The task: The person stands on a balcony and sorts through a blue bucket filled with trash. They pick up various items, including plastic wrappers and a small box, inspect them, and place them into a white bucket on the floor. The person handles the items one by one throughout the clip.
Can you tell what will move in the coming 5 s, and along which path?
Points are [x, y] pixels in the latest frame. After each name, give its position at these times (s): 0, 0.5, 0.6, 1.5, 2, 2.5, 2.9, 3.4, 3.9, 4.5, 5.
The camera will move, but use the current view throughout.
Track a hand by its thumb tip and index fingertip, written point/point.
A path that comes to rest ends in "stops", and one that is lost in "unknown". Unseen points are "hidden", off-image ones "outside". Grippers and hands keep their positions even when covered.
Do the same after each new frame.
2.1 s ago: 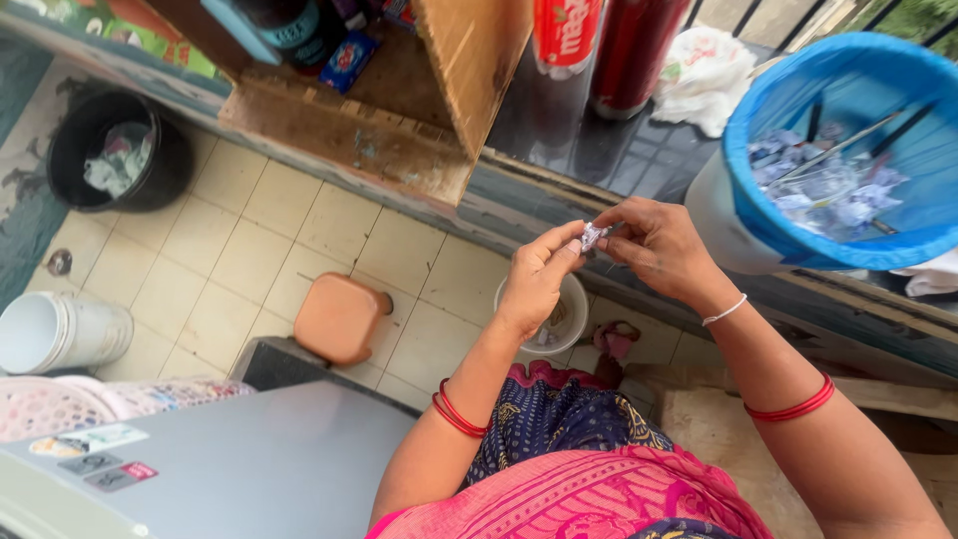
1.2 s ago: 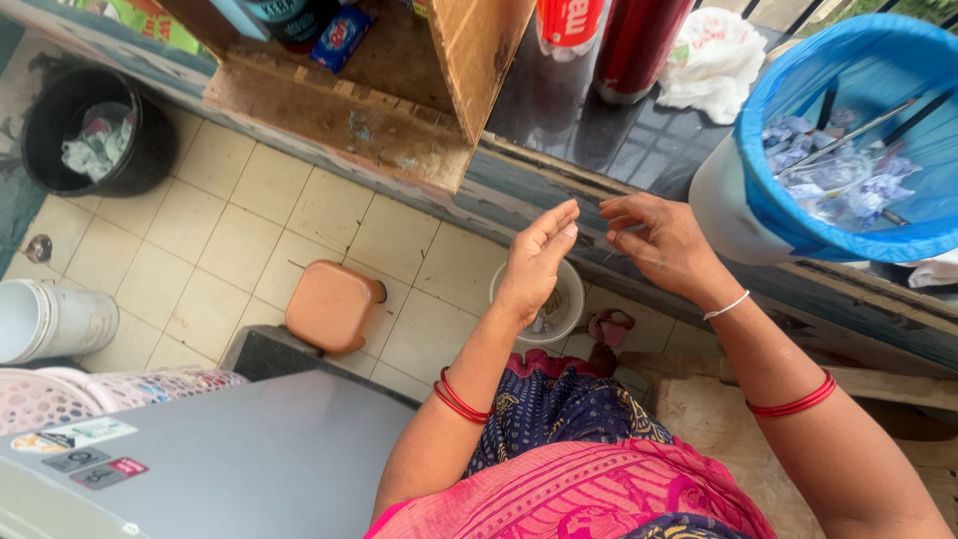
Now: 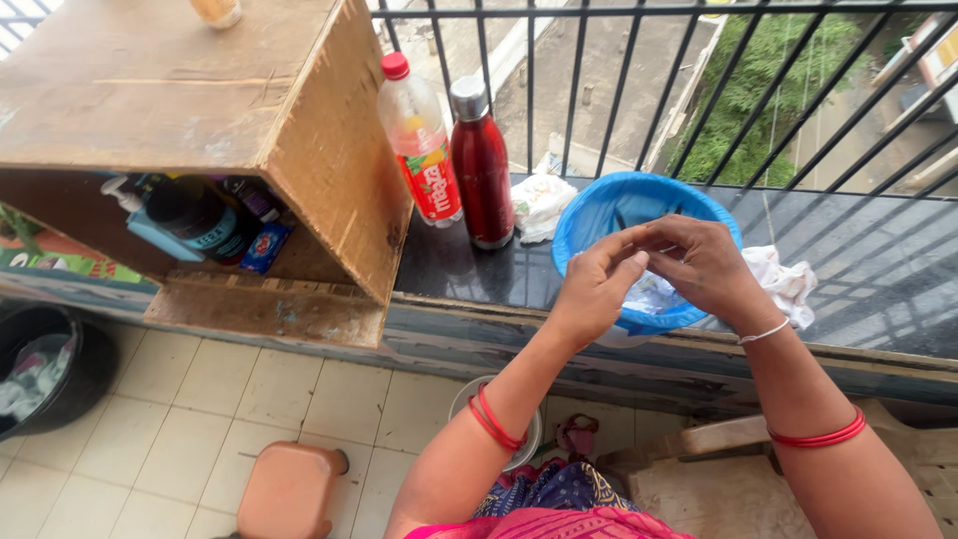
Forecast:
crumpled paper scrap: hidden hidden hidden [655, 248] [565, 281] [480, 338] [467, 357] [463, 373] hidden hidden hidden
left hand: [641, 256]/[651, 232] [669, 266]/[670, 239] [660, 268]/[665, 240] [641, 256]/[645, 229] [565, 294]/[562, 269] [480, 343]/[481, 332] [457, 362]/[456, 355] [454, 374]/[452, 376] [453, 378]/[440, 359] [462, 352]/[458, 337] [492, 323]/[494, 305]
right hand: [643, 256]/[634, 241] [681, 288]/[682, 270] [685, 290]/[682, 279] [654, 258]/[656, 241] [565, 295]/[574, 282] [482, 349]/[484, 336] [470, 368]/[463, 344] [461, 378]/[475, 369] [471, 383]/[474, 371] [472, 359]/[478, 349] [497, 334]/[491, 318]

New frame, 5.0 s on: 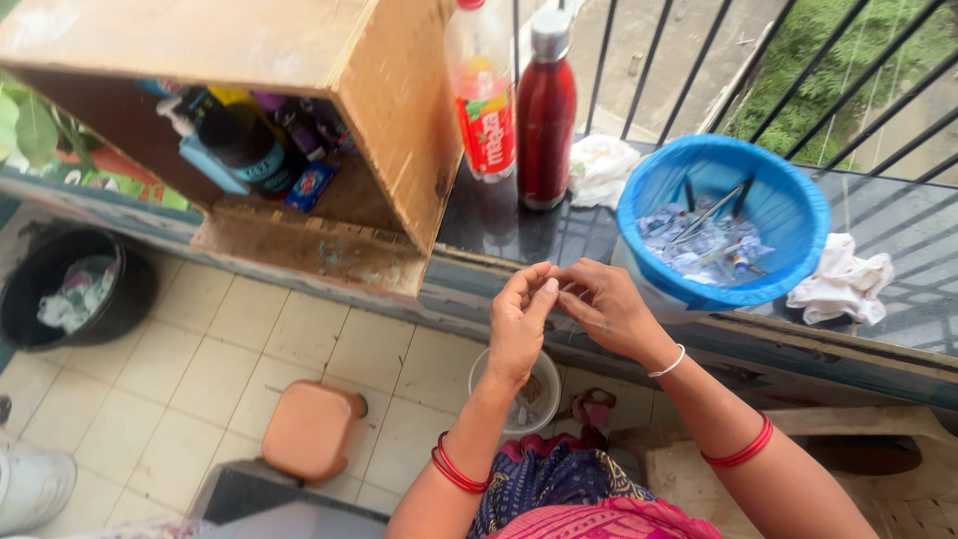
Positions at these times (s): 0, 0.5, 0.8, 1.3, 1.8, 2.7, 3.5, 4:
clear plastic packaging: [704, 247] hidden hidden hidden [718, 230] [690, 212] [517, 303] [500, 337]
left hand: [551, 284]/[552, 265] [682, 239]/[678, 211] [701, 231]/[697, 207] [697, 231]/[689, 206] [691, 229]/[684, 207] [672, 246]/[639, 193] [510, 320]/[494, 277] [492, 350]/[478, 322]
right hand: [555, 295]/[549, 278] [685, 234]/[681, 215] [709, 264]/[707, 240] [700, 263]/[702, 253] [740, 222]/[739, 218] [746, 202]/[733, 206] [533, 314]/[529, 302] [514, 347]/[511, 336]

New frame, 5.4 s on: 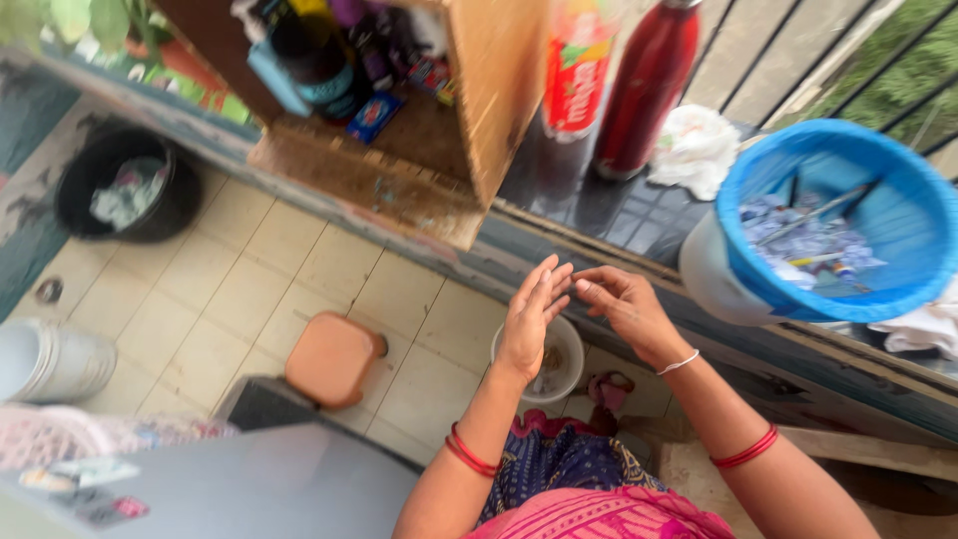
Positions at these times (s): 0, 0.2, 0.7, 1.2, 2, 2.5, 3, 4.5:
small white tube with blue and orange ends: hidden hidden hidden hidden hidden [839, 202] [877, 213] [546, 340]
left hand: [542, 275]/[555, 259] [565, 265]/[576, 243] [742, 224]/[748, 186] [853, 200]/[835, 168] [832, 191]/[812, 166] [832, 179]/[816, 158] [828, 208]/[822, 177] [542, 313]/[531, 294]
right hand: [580, 285]/[573, 281] [599, 272]/[590, 266] [763, 224]/[751, 211] [838, 209]/[838, 192] [804, 218]/[800, 224] [862, 199]/[855, 189] [923, 216]/[926, 209] [593, 308]/[598, 284]

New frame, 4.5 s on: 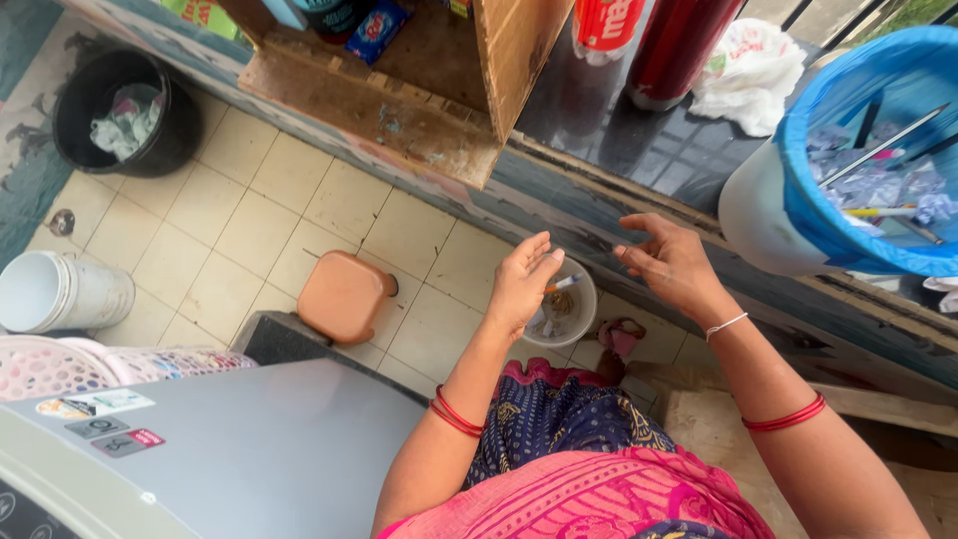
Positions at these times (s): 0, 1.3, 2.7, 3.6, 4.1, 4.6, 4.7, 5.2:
crumpled paper scrap: hidden hidden hidden hidden hidden [869, 144] [904, 136] [829, 167]
left hand: [559, 255]/[547, 233] [657, 221]/[657, 195] [905, 135]/[913, 106] [912, 126]/[919, 95] [909, 115]/[918, 88] [897, 110]/[903, 86] [905, 114]/[903, 86] [820, 164]/[822, 136]
right hand: [616, 251]/[623, 225] [665, 226]/[663, 205] [881, 196]/[862, 165] [876, 189]/[867, 154] [835, 220]/[809, 183] [863, 155]/[876, 134] [884, 149]/[915, 117] [819, 192]/[830, 163]

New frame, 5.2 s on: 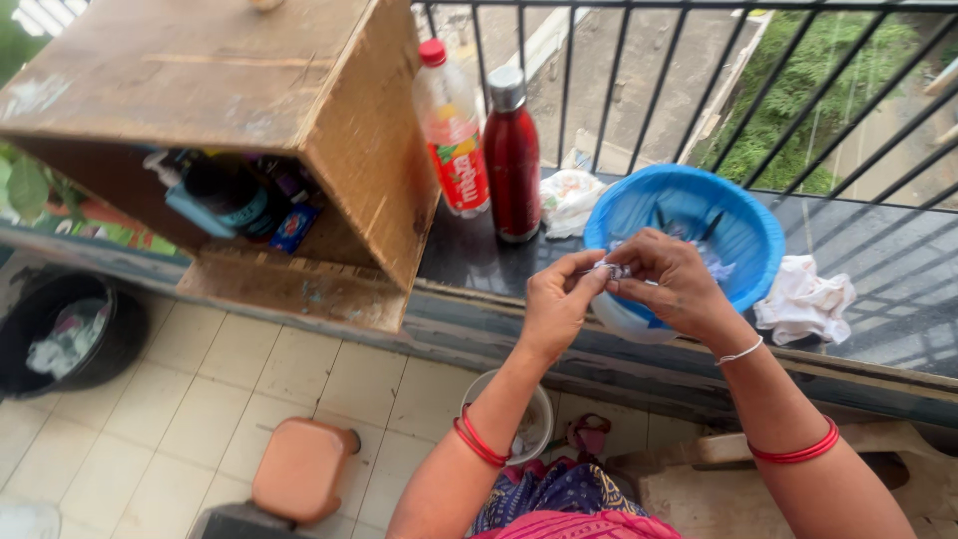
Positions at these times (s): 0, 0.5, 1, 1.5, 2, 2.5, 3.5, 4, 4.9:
crumpled paper scrap: [612, 271] [518, 331] [490, 365] hidden hidden hidden hidden hidden hidden
crumpled paper scrap: hidden hidden hidden hidden hidden hidden hidden [623, 259] [540, 335]
left hand: [603, 270]/[603, 252] [502, 332]/[510, 324] [483, 364]/[474, 344] [483, 355]/[477, 339] [521, 327]/[516, 307] [615, 263]/[610, 239] [613, 233]/[610, 215] [615, 235]/[614, 216] [532, 340]/[530, 319]
right hand: [613, 288]/[612, 268] [527, 330]/[523, 323] [507, 363]/[502, 354] [503, 353]/[503, 345] [526, 329]/[522, 318] [624, 246]/[621, 237] [630, 258]/[623, 252] [630, 264]/[637, 253] [550, 349]/[545, 329]

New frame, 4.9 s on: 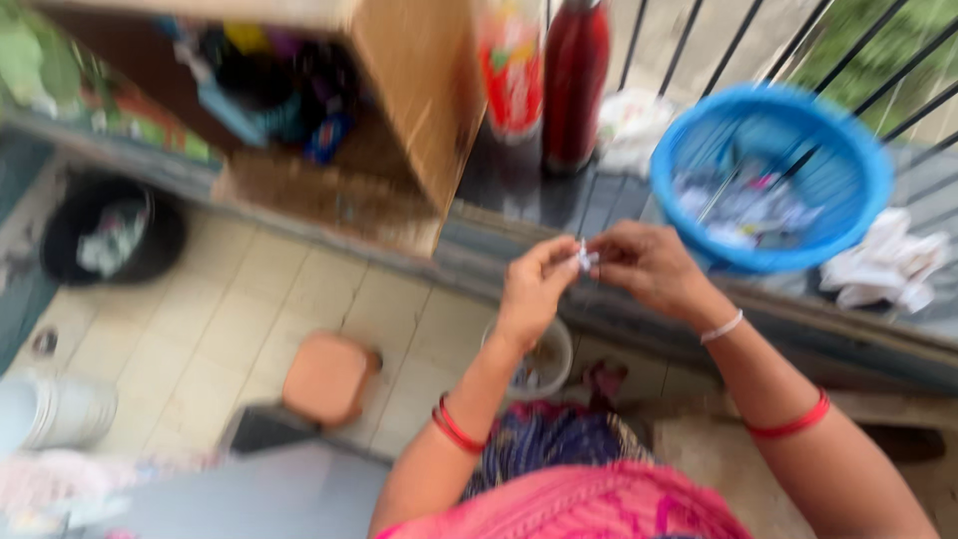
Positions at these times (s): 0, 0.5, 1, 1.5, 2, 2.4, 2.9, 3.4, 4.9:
white bucket with blue liner: [768, 183] [768, 183] [763, 171] [766, 188] [758, 240] [767, 343] [843, 463] [813, 506] [793, 504]
left hand: [575, 262]/[573, 241] [550, 290]/[546, 273] [635, 238]/[623, 210] [682, 233]/[667, 197] [682, 287]/[674, 255] [704, 386]/[701, 347] [786, 476]/[784, 435] [767, 492]/[770, 463] [756, 485]/[755, 440]
right hand: [595, 273]/[591, 251] [570, 291]/[569, 271] [663, 222]/[676, 205] [700, 270]/[706, 261] [721, 341]/[719, 339] [736, 448]/[738, 440] outside/[795, 522] outside [765, 535]/[767, 529]

